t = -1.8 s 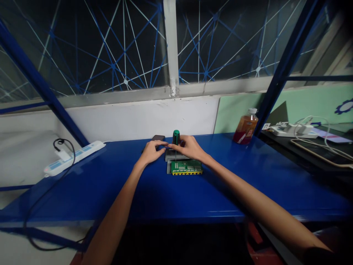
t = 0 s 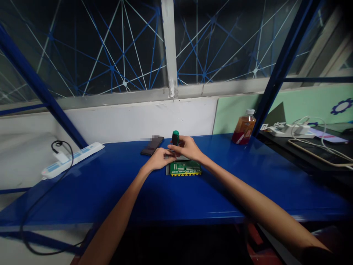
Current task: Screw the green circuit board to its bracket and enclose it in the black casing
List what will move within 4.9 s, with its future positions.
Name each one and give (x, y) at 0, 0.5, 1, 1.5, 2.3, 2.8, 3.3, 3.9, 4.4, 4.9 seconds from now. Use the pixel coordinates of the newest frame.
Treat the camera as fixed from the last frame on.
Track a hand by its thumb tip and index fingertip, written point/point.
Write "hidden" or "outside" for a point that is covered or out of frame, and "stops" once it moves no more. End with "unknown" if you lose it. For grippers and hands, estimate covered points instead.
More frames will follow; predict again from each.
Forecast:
green and black screwdriver: (175, 140) (177, 140) (180, 137) (208, 130) (214, 147) (214, 149) (207, 149) (207, 149) hidden hidden
green circuit board with yellow ports: (185, 169) (185, 169) (185, 169) (185, 169) (185, 169) (185, 169) (186, 169) (186, 168) (184, 158) (186, 137)
left hand: (176, 159)/(178, 158) (177, 159)/(177, 158) (176, 162)/(176, 162) (184, 157)/(184, 158) (205, 154)/(202, 154) (175, 166)/(173, 161) (173, 176)/(172, 163) (172, 177)/(172, 165) (172, 169)/(170, 154) (175, 149)/(171, 132)
right hand: (170, 146)/(173, 147) (170, 144)/(172, 146) (171, 141)/(174, 142) (201, 133)/(204, 129) (210, 149)/(212, 146) (206, 148)/(212, 146) (196, 159)/(201, 158) (197, 178)/(203, 166) (196, 165)/(200, 153) (200, 146)/(203, 132)

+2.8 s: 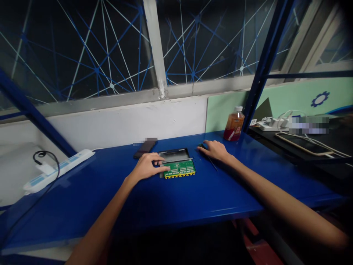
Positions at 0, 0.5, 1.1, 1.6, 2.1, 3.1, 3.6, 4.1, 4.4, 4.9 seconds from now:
green and black screwdriver: (206, 148) (199, 148) (199, 148) hidden hidden hidden hidden hidden hidden hidden
green circuit board with yellow ports: (179, 169) (180, 170) (180, 169) (178, 159) (178, 138) (179, 143) (181, 145) (178, 145) (176, 148) (176, 146)
left hand: (168, 168)/(166, 163) (167, 179)/(166, 165) (166, 180)/(165, 167) (165, 172)/(162, 157) (166, 151)/(161, 135) (168, 153)/(163, 138) (169, 151)/(170, 146) (166, 148)/(166, 146) (164, 146)/(164, 147) (163, 145)/(164, 146)
right hand: (199, 147)/(205, 144) (188, 159)/(194, 158) (191, 179)/(196, 166) (189, 166)/(193, 154) (191, 146)/(194, 132) (192, 149)/(194, 136) (192, 145)/(196, 142) (190, 148)/(197, 148) (190, 147)/(194, 152) (192, 144)/(194, 149)

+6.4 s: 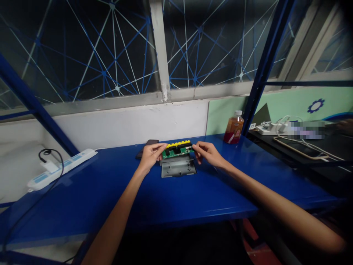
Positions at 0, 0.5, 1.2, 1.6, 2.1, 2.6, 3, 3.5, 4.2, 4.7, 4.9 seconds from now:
green circuit board with yellow ports: (176, 150) (176, 149) (179, 147) (178, 147) (177, 147) (181, 144) (180, 148) (180, 148) (180, 165) (180, 169) (180, 169)
left hand: (167, 147)/(168, 145) (166, 146)/(166, 142) (168, 149)/(168, 143) (167, 149)/(168, 142) (165, 146)/(166, 141) (169, 152)/(169, 142) (170, 149)/(170, 156) (170, 150)/(168, 160) (172, 169)/(160, 176) (172, 170)/(164, 180) (172, 170)/(165, 180)
right hand: (194, 146)/(198, 154) (192, 150)/(194, 153) (195, 146)/(193, 148) (195, 147)/(192, 148) (194, 148)/(195, 154) (197, 142)/(203, 152) (198, 141)/(201, 153) (193, 147)/(200, 154) (190, 161)/(199, 166) (189, 166)/(199, 171) (189, 166)/(199, 171)

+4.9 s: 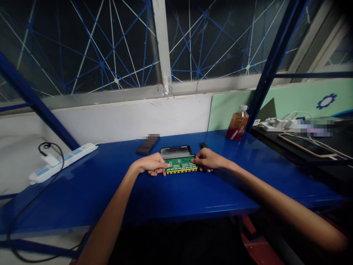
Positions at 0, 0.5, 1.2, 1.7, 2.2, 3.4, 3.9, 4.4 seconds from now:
green and black screwdriver: (203, 146) (203, 146) (205, 149) (207, 147) (210, 133) (202, 133) stops
left hand: (172, 166)/(165, 176) (174, 168)/(164, 175) (172, 162)/(164, 172) (173, 155)/(168, 166) (178, 154)/(174, 165) (186, 164)/(184, 162) (185, 161)/(184, 162) (185, 160)/(185, 161)
right hand: (190, 162)/(200, 167) (189, 162)/(200, 167) (202, 143)/(206, 146) (201, 146)/(206, 147) (209, 130)/(209, 128) (204, 132)/(204, 130) stops

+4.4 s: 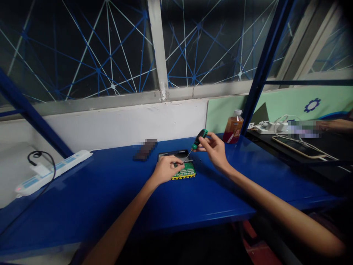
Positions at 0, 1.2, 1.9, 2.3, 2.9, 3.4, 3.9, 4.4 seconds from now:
green and black screwdriver: (199, 141) (198, 141) (198, 142) (198, 142) (182, 143) (181, 147) stops
right hand: (201, 139)/(200, 136) (200, 141)/(199, 136) (200, 143)/(199, 137) (199, 143)/(198, 137) (182, 145)/(182, 138) (181, 152)/(180, 143) (179, 155)/(179, 144) (181, 153)/(179, 137)

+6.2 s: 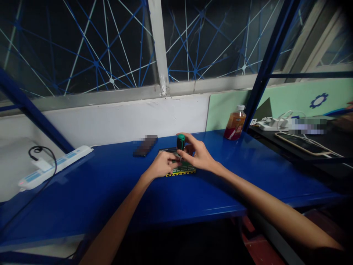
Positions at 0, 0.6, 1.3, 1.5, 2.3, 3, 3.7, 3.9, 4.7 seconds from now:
green and black screwdriver: (181, 144) (180, 144) (179, 143) (179, 144) (179, 145) (181, 145) (179, 145) (179, 146) (194, 132)
left hand: (182, 164)/(182, 164) (181, 164)/(180, 164) (181, 163)/(179, 164) (181, 163)/(180, 166) (181, 164)/(181, 166) (180, 164)/(180, 166) (181, 163)/(180, 166) (181, 163)/(179, 169) (171, 153)/(170, 149)
right hand: (180, 152)/(178, 136) (179, 152)/(178, 137) (179, 153)/(178, 139) (178, 155)/(178, 139) (178, 155)/(177, 141) (178, 156)/(178, 141) (180, 155)/(178, 143) (179, 156)/(177, 143) (192, 138)/(194, 129)

